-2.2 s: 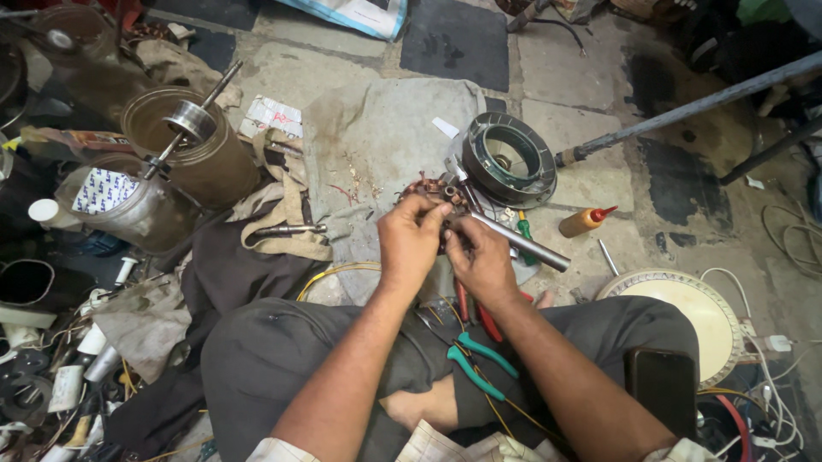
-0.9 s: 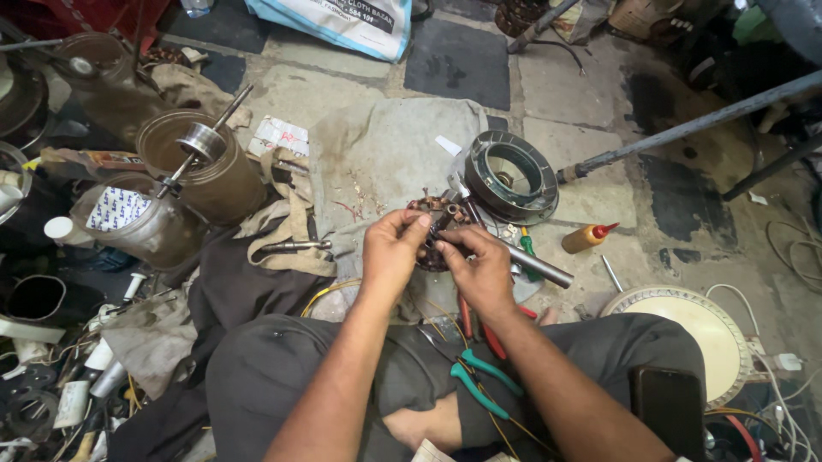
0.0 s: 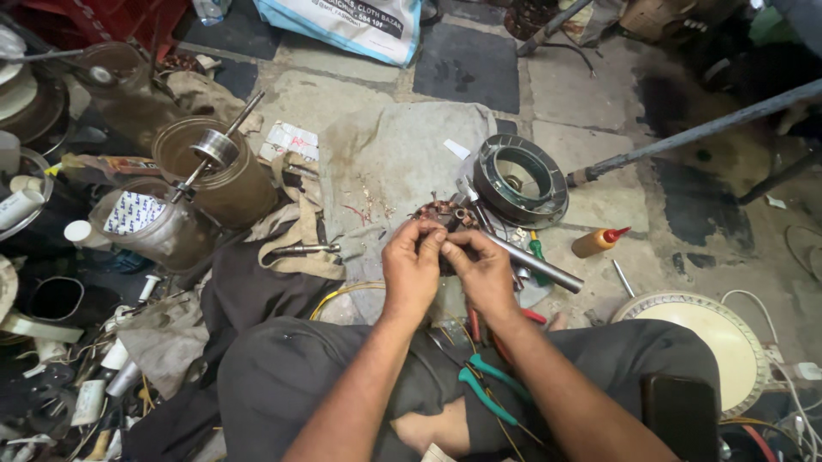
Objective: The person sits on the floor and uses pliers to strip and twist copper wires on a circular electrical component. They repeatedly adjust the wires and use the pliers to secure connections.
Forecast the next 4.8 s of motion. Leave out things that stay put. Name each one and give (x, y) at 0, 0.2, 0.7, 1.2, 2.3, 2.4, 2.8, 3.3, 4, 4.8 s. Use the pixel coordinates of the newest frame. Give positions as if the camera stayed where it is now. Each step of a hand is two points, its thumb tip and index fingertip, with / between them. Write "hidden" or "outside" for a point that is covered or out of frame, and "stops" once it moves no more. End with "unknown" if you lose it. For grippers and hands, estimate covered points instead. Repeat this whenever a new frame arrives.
teal-handled long-nose pliers: (471, 367) (471, 367) (471, 367) (471, 367) (471, 367) (471, 367) (484, 367) (492, 320) (495, 323) (474, 333)
left hand: (439, 232)/(438, 231) (437, 232)/(435, 232) (421, 221)/(422, 225) (420, 221)/(420, 224) (440, 247)/(445, 232) (441, 250)/(442, 240) (433, 254)/(438, 251) (436, 252)/(434, 247) (439, 255)/(433, 252) (444, 257)/(443, 250)
right hand: (443, 248)/(445, 243) (441, 247)/(448, 243) (490, 242)/(484, 231) (456, 255)/(459, 250) (484, 275)/(485, 276) (468, 347)/(478, 335) (482, 381)/(492, 365) (490, 357)/(483, 346) (491, 361)/(482, 344) (474, 366)/(471, 356)

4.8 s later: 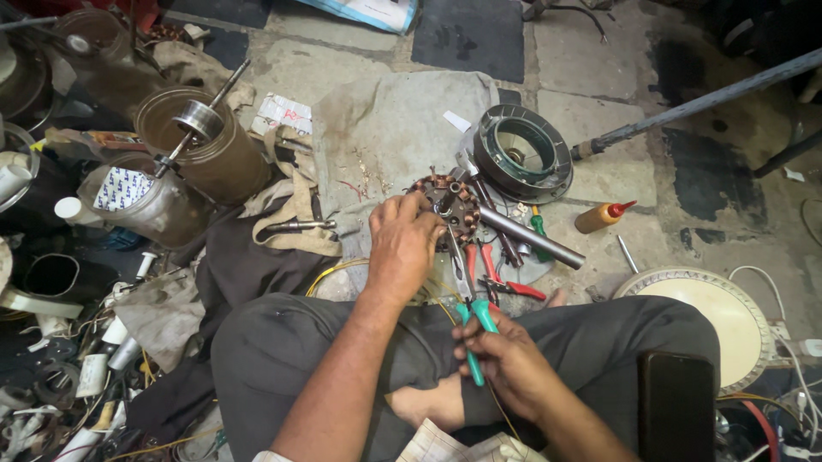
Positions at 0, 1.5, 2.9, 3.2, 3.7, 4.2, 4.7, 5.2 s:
teal-handled long-nose pliers: (471, 309) (470, 317) (484, 347) (452, 378) stops
left hand: (442, 232)/(441, 225) (427, 240)/(433, 238) (432, 245)/(433, 230) (434, 246)/(439, 230) (446, 258)/(444, 249) (440, 276)/(443, 262) (441, 272)/(443, 264) (444, 269)/(444, 265)
right hand: (472, 341)/(469, 331) (463, 353)/(463, 344) (491, 392)/(480, 375) (483, 333)/(480, 316) (462, 255)/(465, 247) (460, 259)/(455, 269) (462, 263)/(459, 275) (466, 262)/(463, 268)

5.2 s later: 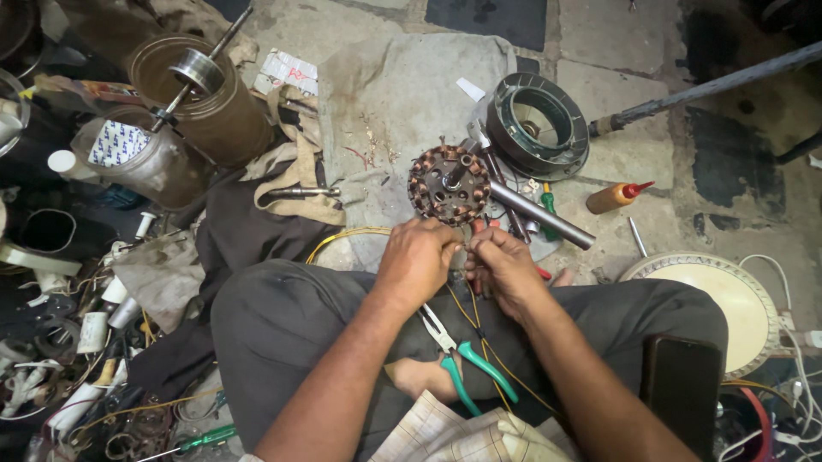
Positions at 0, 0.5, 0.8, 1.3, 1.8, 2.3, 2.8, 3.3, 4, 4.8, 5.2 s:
left hand: (456, 246)/(456, 241) (457, 251)/(460, 238) (455, 250)/(458, 240) (461, 245)/(463, 238) (459, 224)/(465, 234) (464, 227)/(468, 232) (462, 236)/(460, 225) (461, 226)/(462, 218) (461, 225)/(459, 220) (461, 244)/(465, 231) (460, 245)/(463, 230)
right hand: (478, 240)/(474, 246) (473, 245)/(475, 246) (477, 242)/(473, 245) (474, 240)/(470, 245) (471, 236)/(471, 238) (478, 233)/(470, 238) (474, 235)/(469, 235) (475, 238)/(472, 225) (474, 223)/(470, 230) (476, 235)/(471, 235) (471, 235)/(474, 232)

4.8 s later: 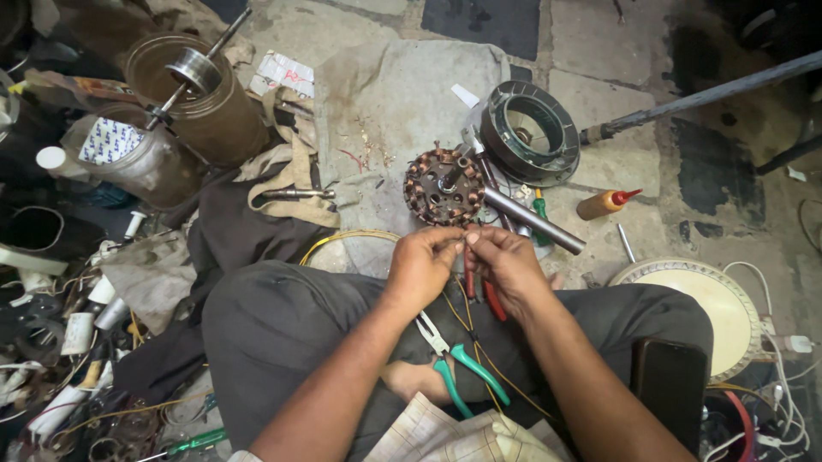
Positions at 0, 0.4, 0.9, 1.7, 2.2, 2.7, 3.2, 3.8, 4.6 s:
red-handled wire cutters: (492, 293) (492, 293) (492, 293) (492, 293) (492, 293) (492, 293) (492, 293) (492, 293) (492, 268)
left hand: (459, 246)/(462, 233) (458, 246)/(461, 232) (461, 253)/(469, 234) (461, 257)/(471, 237) (458, 255)/(467, 237) (461, 259)/(474, 235) (460, 266)/(472, 232) (459, 265)/(472, 234) (436, 249)/(433, 241)
right hand: (472, 237)/(468, 237) (469, 237)/(471, 234) (478, 236)/(468, 257) (474, 240)/(466, 256) (470, 246)/(470, 254) (473, 246)/(470, 250) (485, 244)/(473, 248) (470, 244)/(473, 251) (475, 298)/(502, 258)

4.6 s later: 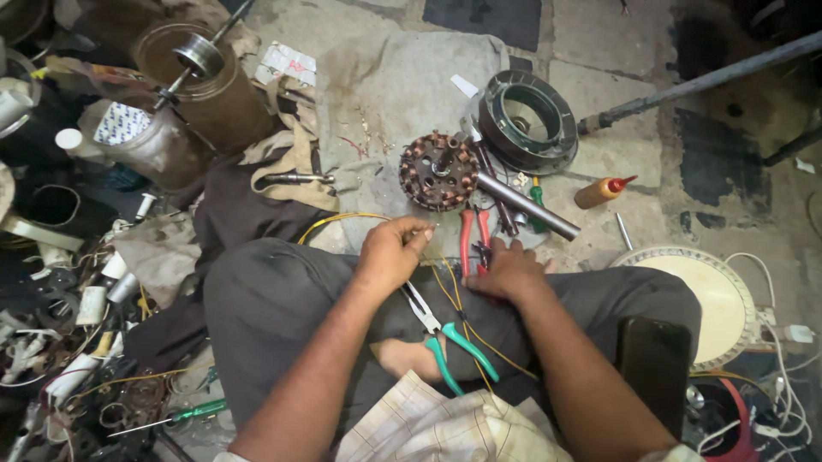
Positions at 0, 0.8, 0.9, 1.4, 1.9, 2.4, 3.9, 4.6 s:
red-handled wire cutters: (485, 257) (465, 252) (462, 252) (462, 254) (463, 252) (469, 273) (450, 268) (450, 268)
left hand: (428, 235)/(425, 227) (420, 239)/(421, 234) (420, 239)/(421, 234) (424, 245)/(423, 245) (426, 247)/(425, 245) (406, 240)/(400, 229) (439, 208)/(436, 203) (396, 205)/(385, 203)
right hand: (468, 285)/(496, 247) (465, 286)/(467, 238) (461, 289)/(463, 239) (464, 290)/(457, 237) (466, 283)/(460, 243) (453, 275)/(475, 240) (469, 208)/(466, 207) (473, 215)/(477, 216)

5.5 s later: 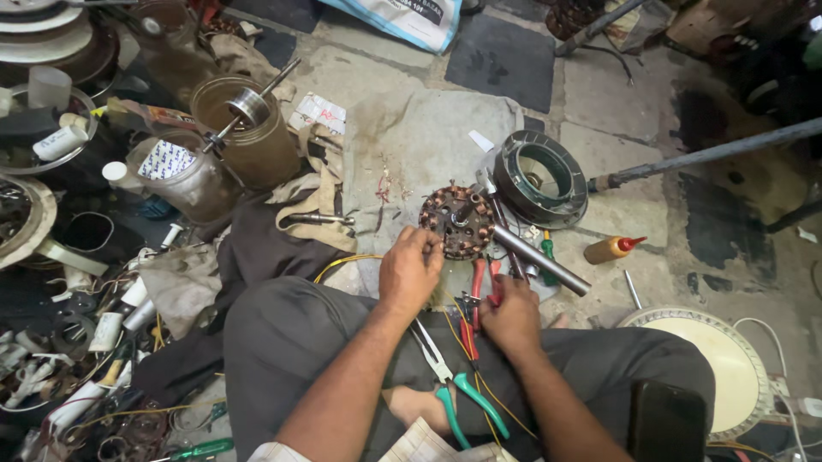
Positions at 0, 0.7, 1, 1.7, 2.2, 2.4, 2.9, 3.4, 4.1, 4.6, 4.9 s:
left hand: (437, 248)/(434, 243) (439, 252)/(439, 243) (435, 250)/(440, 243) (437, 250)/(438, 231) (428, 240)/(426, 226) (420, 237)/(421, 228) (422, 229)/(420, 214) (458, 259)/(468, 246) (465, 253)/(465, 247) stops
right hand: (482, 305)/(497, 276) (497, 255)/(496, 245) (458, 249)/(460, 239) (455, 242)/(454, 230) (476, 252)/(480, 243) (482, 265)/(483, 259) (476, 265)/(478, 261) (479, 248)/(478, 249) (479, 240)/(484, 240) (476, 239)/(480, 239) (472, 236)/(474, 236)

